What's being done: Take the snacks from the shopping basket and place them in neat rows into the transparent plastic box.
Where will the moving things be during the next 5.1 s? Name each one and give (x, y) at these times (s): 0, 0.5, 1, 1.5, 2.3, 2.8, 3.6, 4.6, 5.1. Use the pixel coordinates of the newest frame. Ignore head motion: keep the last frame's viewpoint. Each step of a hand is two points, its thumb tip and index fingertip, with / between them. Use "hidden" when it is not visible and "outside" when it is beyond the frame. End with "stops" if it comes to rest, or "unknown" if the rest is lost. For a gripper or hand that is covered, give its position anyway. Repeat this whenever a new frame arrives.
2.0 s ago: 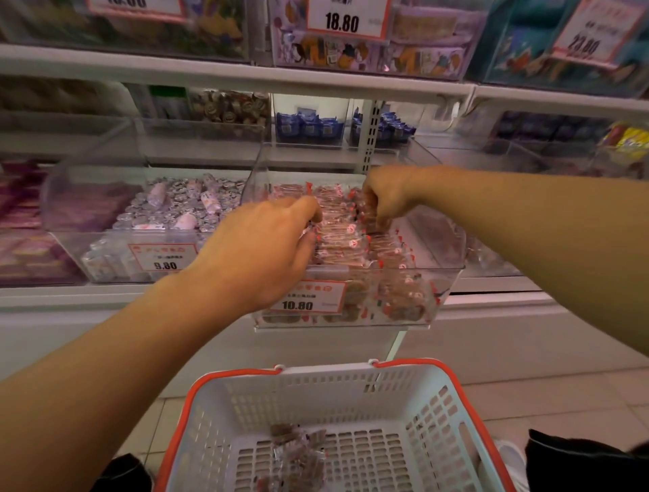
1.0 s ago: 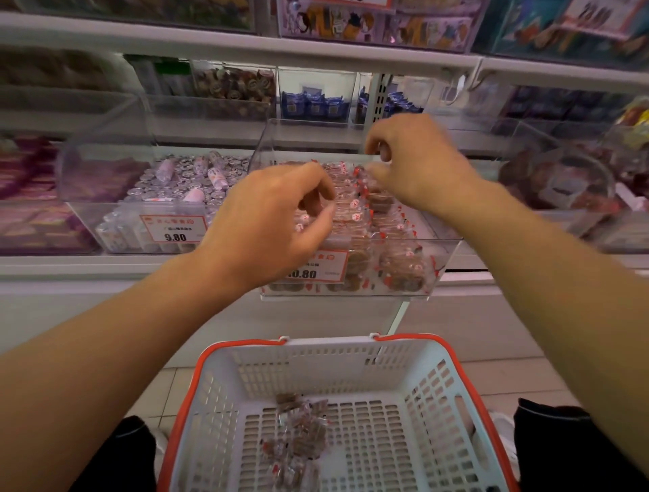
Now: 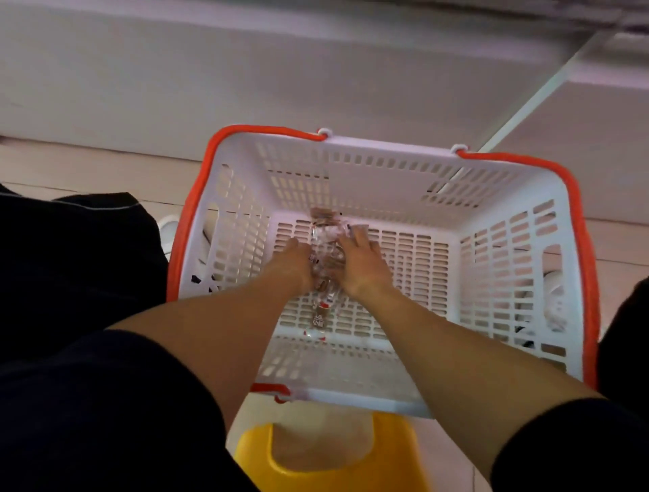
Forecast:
bunch of clear-wrapped brown snacks: (324, 272) (349, 276) (371, 294) (375, 297) hidden hidden hidden hidden hidden
left hand: (314, 284)/(308, 249) (327, 293)/(317, 272) (302, 290)/(324, 272) (314, 301)/(324, 289) (429, 104)/(447, 121) unknown
right hand: (333, 270)/(339, 230) (371, 260)/(381, 246) (377, 290)/(375, 281) (383, 281)/(385, 270) (612, 170)/(591, 121) unknown

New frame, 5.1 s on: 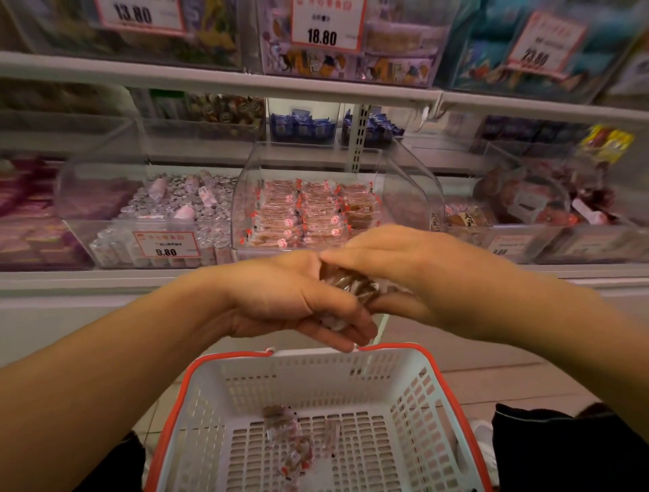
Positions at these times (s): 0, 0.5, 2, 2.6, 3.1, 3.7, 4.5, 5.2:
bunch of clear-wrapped brown snacks: (350, 291) (363, 222) stops
bunch of clear-wrapped brown snacks: (286, 434) (286, 434) (286, 434) (286, 434) (299, 440) (320, 447) (321, 380) (370, 310)
left hand: (362, 324)/(379, 311) (307, 224)/(310, 212) (269, 415)/(260, 402) (292, 429)/(260, 409) (298, 423)/(281, 410) (278, 455)/(285, 423) (314, 348)/(331, 387) (358, 267)/(363, 299)
right hand: (359, 307)/(318, 254) (373, 234)/(379, 224) (299, 397)/(300, 384) outside/(300, 431) (297, 458)/(297, 454) (330, 442)/(331, 442) (327, 373)/(319, 367) (356, 334)/(355, 287)

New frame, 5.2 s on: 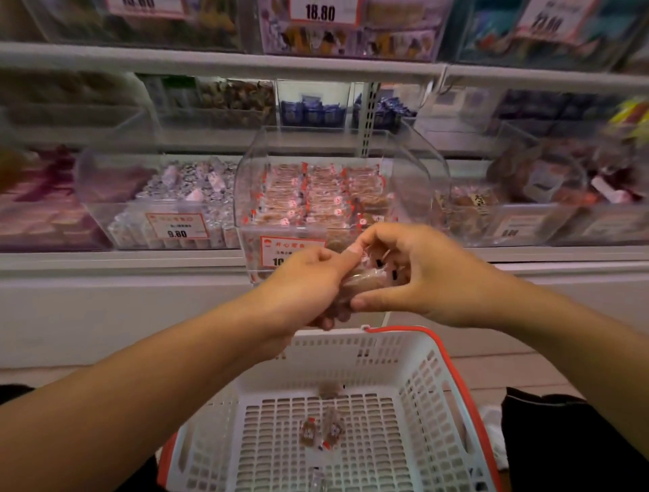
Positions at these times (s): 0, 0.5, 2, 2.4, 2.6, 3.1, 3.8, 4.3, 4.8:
bunch of clear-wrapped brown snacks: (363, 280) (343, 245) (371, 210) (373, 214) stops
left hand: (355, 242)/(361, 273) (335, 219)/(343, 229) (315, 173)/(319, 173) (317, 174)/(319, 172) (320, 177)/(321, 174) (323, 203)/(324, 209) (336, 479)/(285, 439) (302, 454)/(295, 400) (315, 442)/(306, 422)
right hand: (351, 305)/(352, 260) (330, 279)/(328, 238) (376, 224)/(378, 206) (384, 220)/(379, 188) (377, 221)/(379, 202) (337, 163)/(343, 149) (320, 441)/(324, 387) (335, 447)/(327, 409) (345, 445)/(337, 415)

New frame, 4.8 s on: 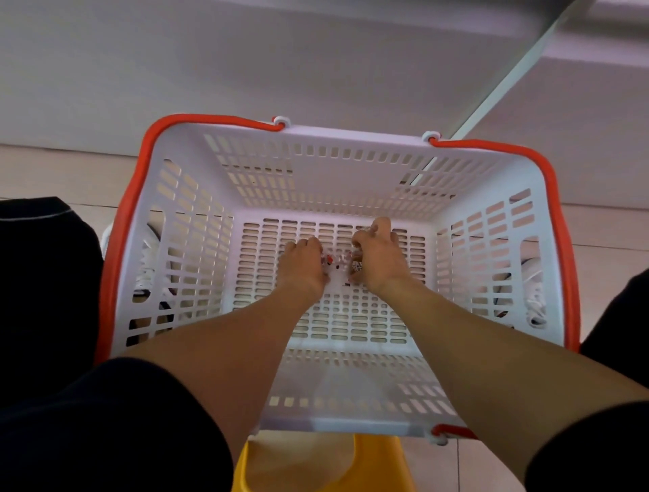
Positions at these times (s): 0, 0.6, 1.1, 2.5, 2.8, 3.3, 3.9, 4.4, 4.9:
left hand: (325, 271)/(317, 249) (325, 258)/(310, 251) (331, 248)/(329, 253) (342, 261)/(341, 258) (331, 248)/(331, 251) (348, 244)/(344, 234) unknown
right hand: (359, 278)/(355, 248) (351, 273)/(363, 230) (351, 252)/(357, 241) (350, 252)/(343, 232) (357, 279)/(358, 248) (381, 246)/(368, 246) unknown

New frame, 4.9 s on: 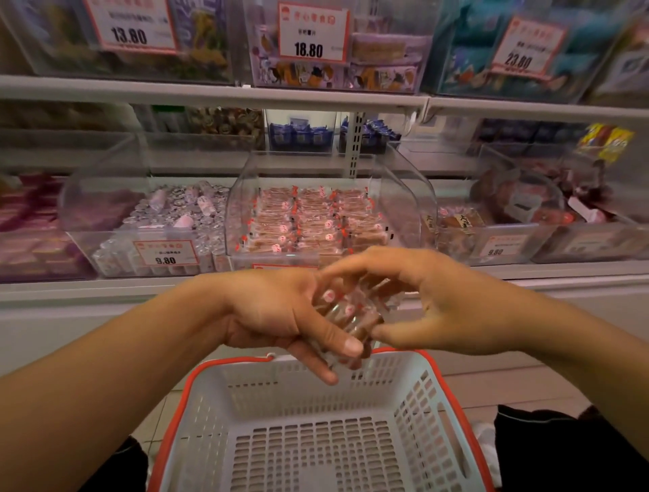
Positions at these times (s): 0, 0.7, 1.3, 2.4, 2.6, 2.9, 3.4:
transparent plastic box with 10.80 price tag: (319, 223) (319, 223) (319, 223) (321, 219) (317, 209) stops
bunch of clear-wrapped brown snacks: (350, 317) (364, 214) (364, 241) (354, 216) stops
left hand: (357, 351)/(379, 323) (293, 165)/(297, 174) (323, 209)/(323, 213) (280, 248)/(278, 234) (282, 241)/(280, 228) (282, 236)/(281, 222) (300, 257)/(290, 227)
right hand: (363, 332)/(322, 270) (376, 236)/(380, 219) (367, 258)/(352, 234) (369, 229)/(353, 220) (367, 230)/(355, 230) (364, 225)/(351, 223) (366, 233)/(352, 232)

